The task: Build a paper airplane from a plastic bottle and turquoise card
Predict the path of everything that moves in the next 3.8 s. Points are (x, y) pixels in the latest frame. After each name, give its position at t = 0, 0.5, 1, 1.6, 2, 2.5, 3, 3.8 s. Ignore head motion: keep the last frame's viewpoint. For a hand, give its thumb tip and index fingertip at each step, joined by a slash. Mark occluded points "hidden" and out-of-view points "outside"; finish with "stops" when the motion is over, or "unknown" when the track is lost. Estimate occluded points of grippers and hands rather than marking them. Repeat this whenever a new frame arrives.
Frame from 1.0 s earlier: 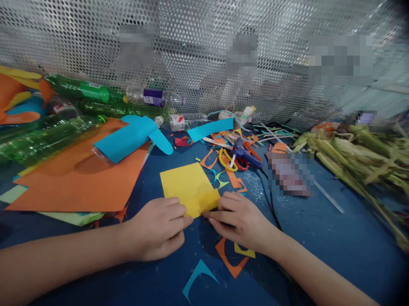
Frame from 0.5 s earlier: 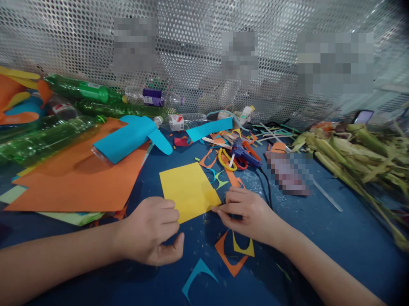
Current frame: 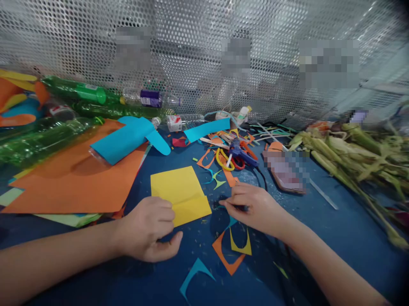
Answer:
yellow card sheet: (180, 196) (179, 196) (179, 196) (194, 188) (197, 188) (192, 190) (194, 191) (195, 192)
left hand: (181, 230)/(160, 238) (176, 206)/(163, 223) (190, 239)/(197, 199) (183, 208)/(183, 184) (177, 198)/(177, 189) (170, 201)/(181, 201) (178, 186)/(184, 172) (180, 187)/(184, 181)
right hand: (226, 202)/(232, 214) (212, 218)/(200, 212) (211, 213)/(201, 202) (221, 198)/(226, 200) (222, 197)/(228, 197) (219, 209)/(218, 206) (229, 189)/(224, 179) (227, 189)/(232, 193)

